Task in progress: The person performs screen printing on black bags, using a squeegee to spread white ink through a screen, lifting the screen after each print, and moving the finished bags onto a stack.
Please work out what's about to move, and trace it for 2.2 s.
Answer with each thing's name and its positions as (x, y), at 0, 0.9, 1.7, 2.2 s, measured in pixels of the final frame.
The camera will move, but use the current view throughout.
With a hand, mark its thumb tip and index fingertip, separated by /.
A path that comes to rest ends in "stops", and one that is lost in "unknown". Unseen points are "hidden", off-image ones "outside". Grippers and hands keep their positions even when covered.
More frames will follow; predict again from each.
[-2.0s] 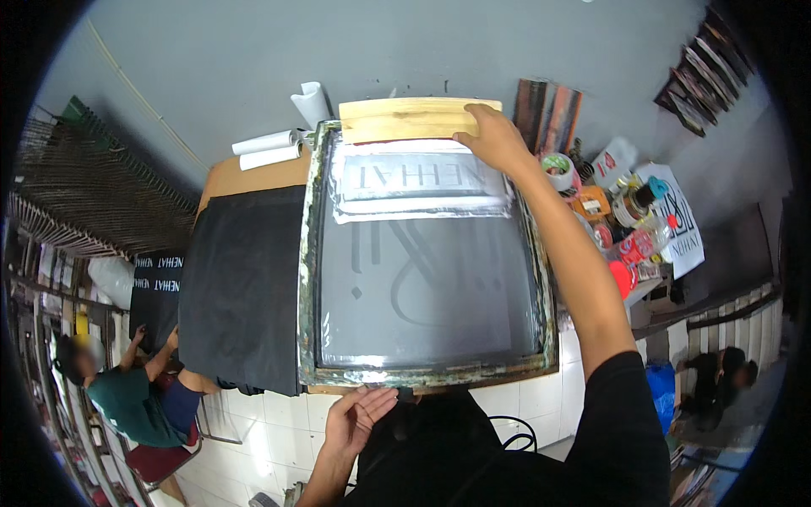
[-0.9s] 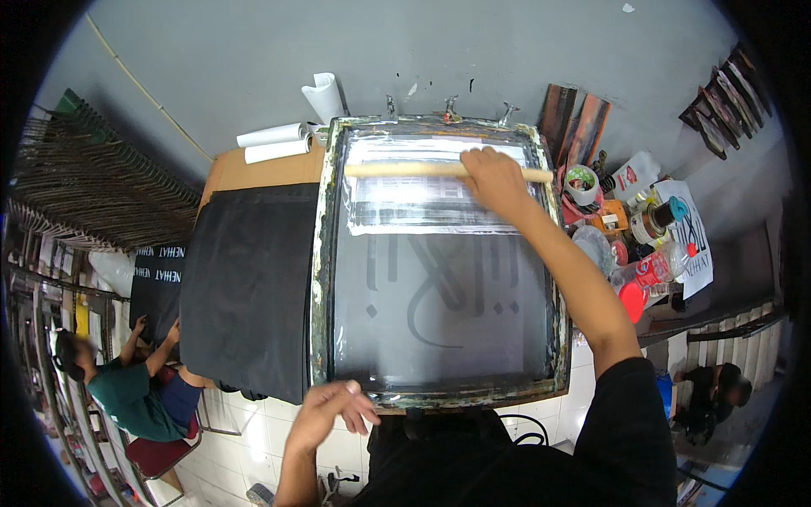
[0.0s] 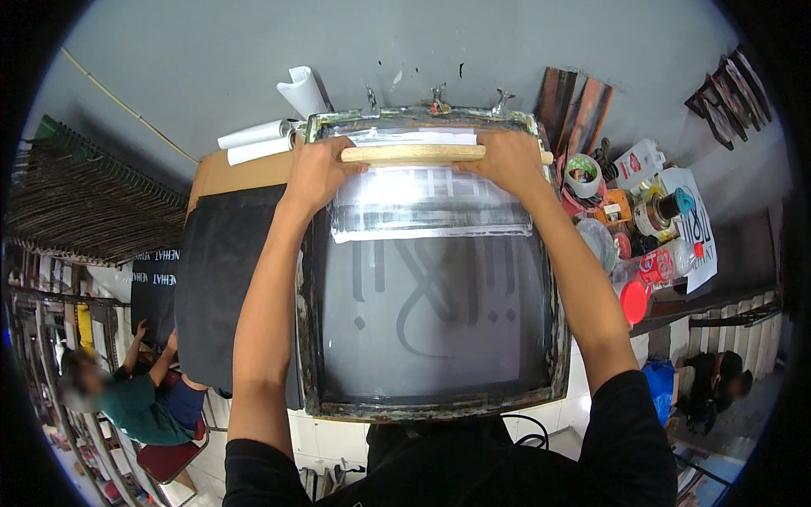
wooden squeegee: (441, 155) (440, 209) (425, 114) hidden
screen printing frame: (432, 264) (432, 264) (434, 264) (405, 114)
left hand: (363, 167)/(352, 152) (357, 394)/(360, 376) (347, 432)/(364, 420) (256, 501)/(206, 297)
right hand: (456, 168)/(487, 153) (484, 220)/(489, 208) (471, 115)/(481, 89) (763, 200)/(744, 159)

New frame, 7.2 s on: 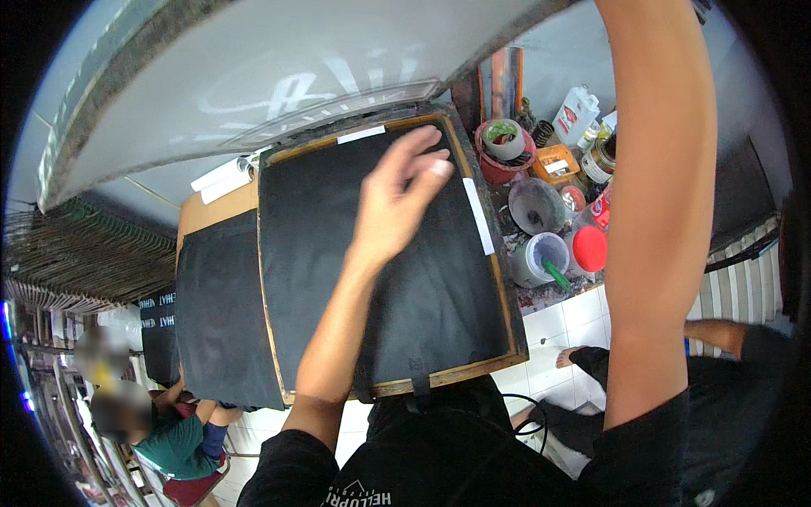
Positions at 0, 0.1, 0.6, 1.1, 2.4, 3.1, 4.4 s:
wooden squeegee: hidden hidden (325, 128) (332, 131) (330, 134) (351, 182) (336, 128)
screen printing frame: hidden (273, 83) (372, 252) (370, 252) (359, 252) (359, 252) (369, 250)
left hand: (433, 175)/(419, 138) (292, 207)/(321, 158) (358, 399)/(376, 396) (354, 389)/(375, 401) (266, 182)/(257, 172) (288, 211)/(280, 202) (323, 409)/(336, 402)

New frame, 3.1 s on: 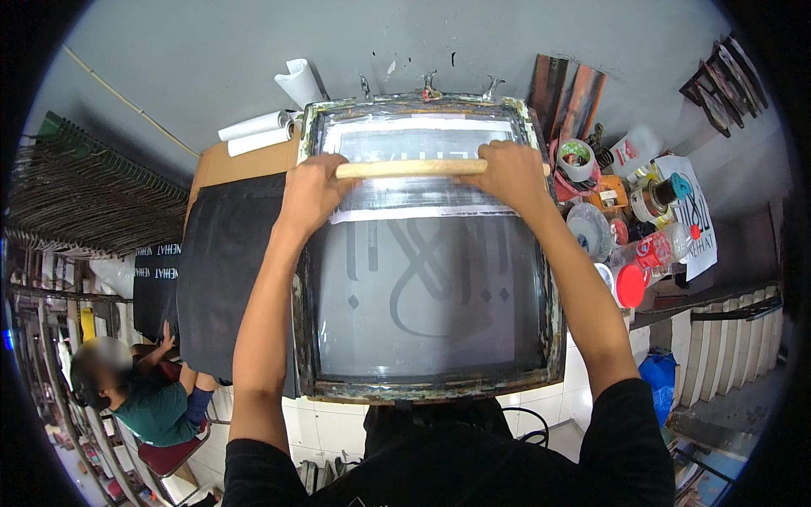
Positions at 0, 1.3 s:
wooden squeegee: (438, 169) (427, 103)
left hand: (355, 183)/(346, 169) (353, 408)/(367, 401)
right hand: (459, 183)/(487, 165) (453, 108)/(464, 76)

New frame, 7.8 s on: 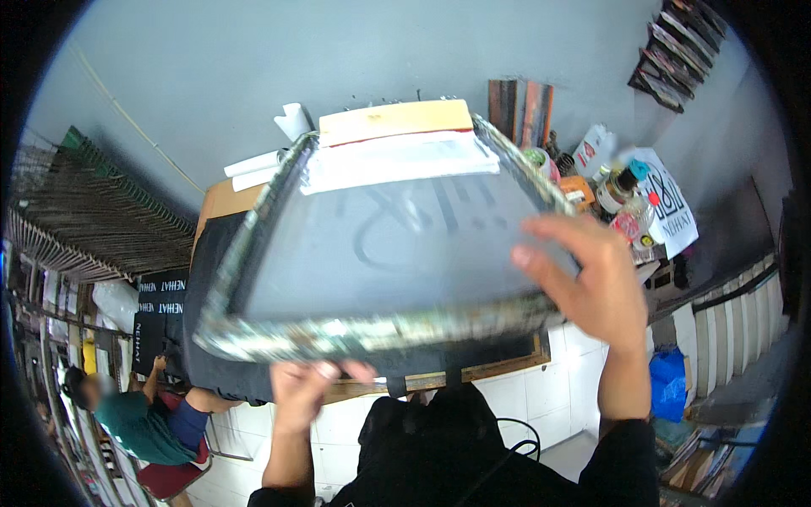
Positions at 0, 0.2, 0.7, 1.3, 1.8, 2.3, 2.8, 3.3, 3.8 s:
wooden squeegee: (395, 122) (395, 122) (397, 145) (404, 183) (392, 137) (406, 167) (407, 207) (398, 146) (390, 131)
screen printing frame: (395, 228) (409, 250) (405, 256) (406, 247) (406, 247) (406, 247) (406, 247) (411, 254) (411, 253)
left hand: (327, 368)/(350, 359) (369, 389)/(384, 388) (365, 387)/(384, 396) (343, 308)/(355, 321) (342, 150)/(335, 133) (347, 183)/(340, 174) (344, 240)/(326, 207) (335, 391)/(359, 393) (328, 401)/(344, 394)
right hand: (523, 241)/(541, 211) (461, 163)/(474, 147) (414, 155)/(414, 135) (423, 188)/(417, 179) (420, 151)/(433, 133) (425, 180)/(450, 164) (446, 215)/(449, 201) (426, 159)/(436, 141) (424, 124)/(430, 93)

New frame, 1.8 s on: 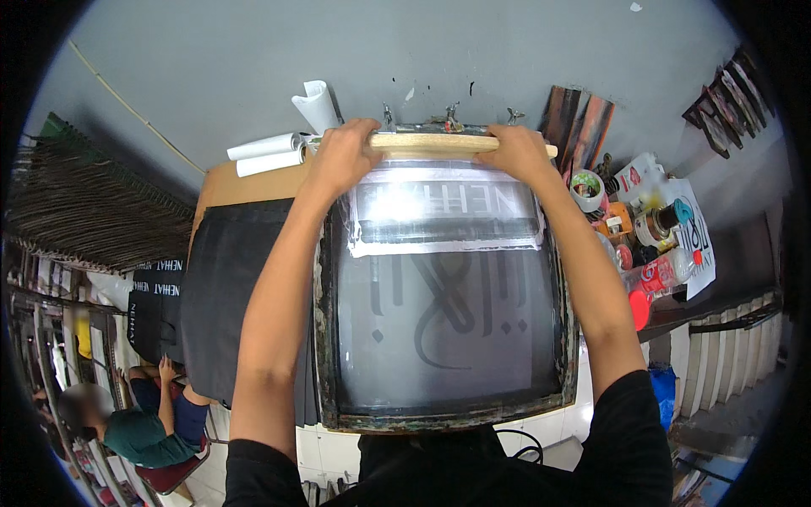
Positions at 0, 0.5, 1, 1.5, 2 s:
wooden squeegee: (449, 143) (463, 185) (464, 241) (453, 154) (451, 138)
left hand: (385, 152)/(378, 128) (389, 195)/(380, 181) (384, 271)/(366, 231) (363, 430)/(384, 427) (354, 438)/(371, 430)
right hand: (475, 161)/(492, 140) (479, 200)/(508, 183) (499, 245)/(507, 232) (481, 172)/(494, 151) (493, 136)/(503, 97)

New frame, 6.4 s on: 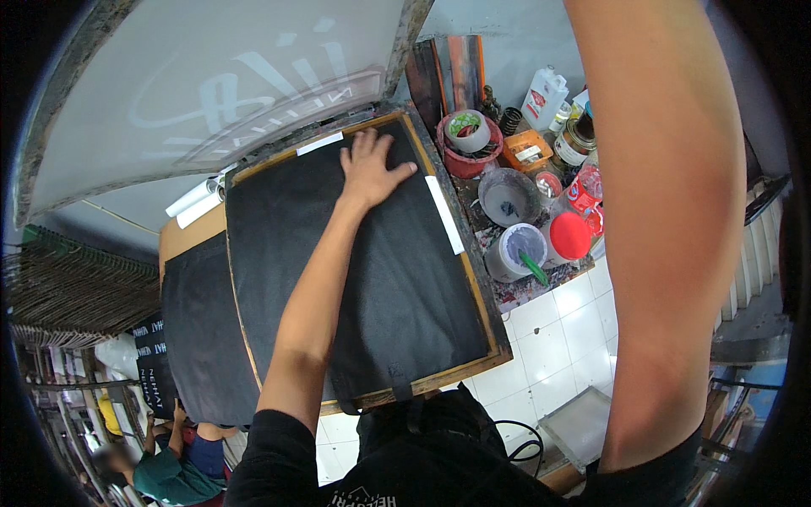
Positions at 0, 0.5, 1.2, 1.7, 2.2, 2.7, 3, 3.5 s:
wooden squeegee: hidden hidden hidden (290, 143) (311, 157) (306, 147) (297, 143) (299, 174)
screen printing frame: hidden hidden (171, 170) (336, 264) (319, 260) (319, 258) (322, 257) (328, 257)
black fabric bag: (355, 260) (353, 260) (333, 292) hidden hidden hidden hidden hidden
left hand: (412, 172)/(383, 140) (450, 247)/(425, 187) (259, 274)/(281, 213) (331, 407)/(347, 404) (284, 406)/(299, 408) (252, 369)/(243, 358) (250, 371)/(245, 360) (244, 369)/(242, 359)

